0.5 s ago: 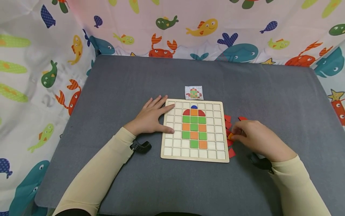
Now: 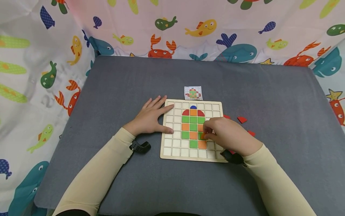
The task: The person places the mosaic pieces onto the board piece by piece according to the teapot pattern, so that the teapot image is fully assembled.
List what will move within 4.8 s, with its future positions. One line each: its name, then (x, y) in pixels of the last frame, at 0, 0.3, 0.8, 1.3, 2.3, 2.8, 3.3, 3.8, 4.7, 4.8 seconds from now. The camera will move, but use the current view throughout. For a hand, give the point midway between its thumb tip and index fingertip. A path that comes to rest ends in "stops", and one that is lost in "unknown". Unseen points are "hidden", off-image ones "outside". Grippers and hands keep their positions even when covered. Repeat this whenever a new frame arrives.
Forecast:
orange square tile: (204, 136) (189, 139) (185, 144) stops
red quarter-circle tile: (227, 117) (227, 117) (227, 117) (227, 117) (225, 117) (227, 116) (222, 116) (213, 118) (209, 121) (209, 121)
right hand: (207, 138) (193, 140) (188, 143) (196, 134) (225, 117) (226, 116) (224, 118) (215, 119) (210, 122) (210, 122)

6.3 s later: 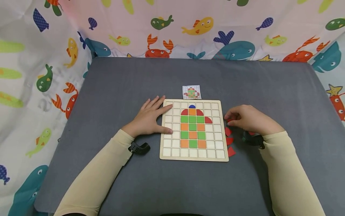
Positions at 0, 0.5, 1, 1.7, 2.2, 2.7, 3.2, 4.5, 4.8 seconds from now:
red quarter-circle tile: (227, 121) (221, 122) (217, 127) stops
red quarter-circle tile: (228, 131) (228, 131) (228, 131) (228, 131) (227, 131) (228, 128) (223, 131) (218, 137) (217, 136)
right hand: (227, 123) (224, 124) (221, 129) (221, 128) (226, 132) (225, 127) (225, 133) (220, 141) (221, 141)

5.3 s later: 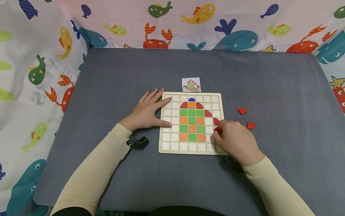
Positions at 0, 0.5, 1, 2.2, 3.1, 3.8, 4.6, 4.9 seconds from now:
red quarter-circle tile: hidden hidden hidden (229, 136) (211, 138) stops
right hand: (221, 135) (221, 133) (221, 131) (231, 136) (212, 138) (210, 138) (229, 140) (230, 145)

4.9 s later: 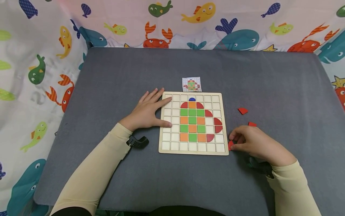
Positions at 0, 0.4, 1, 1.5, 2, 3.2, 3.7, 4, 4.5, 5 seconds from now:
red quarter-circle tile: (231, 145) (231, 143) (215, 130) (187, 127) (176, 127) stops
red quarter-circle tile: (243, 111) (243, 111) (243, 111) (243, 111) (243, 111) (243, 111) (243, 111) (243, 111) (241, 111) (227, 103)
right hand: (230, 145) (232, 143) (214, 131) (186, 127) (178, 126) (182, 126) (223, 110) (239, 108) (240, 113) (226, 106)

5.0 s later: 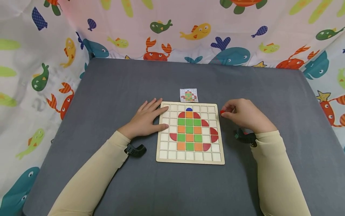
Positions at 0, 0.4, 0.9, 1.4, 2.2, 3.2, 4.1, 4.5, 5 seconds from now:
red quarter-circle tile: (223, 112) (198, 114) (177, 123) (173, 128) stops
red quarter-circle tile: (245, 133) (245, 133) (245, 133) (245, 133) (245, 133) (245, 133) (245, 133) (243, 136) (231, 135)
right hand: (222, 115) (199, 116) (179, 124) (174, 128) (175, 129) (194, 125) (240, 132) (239, 136) (230, 137)

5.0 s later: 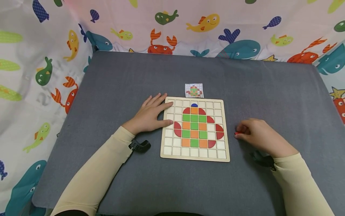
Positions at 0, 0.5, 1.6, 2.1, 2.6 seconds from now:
red quarter-circle tile: (238, 133) (230, 121) (169, 124) (169, 127) hidden
right hand: (236, 135) (227, 123) (169, 123) (170, 126) unknown

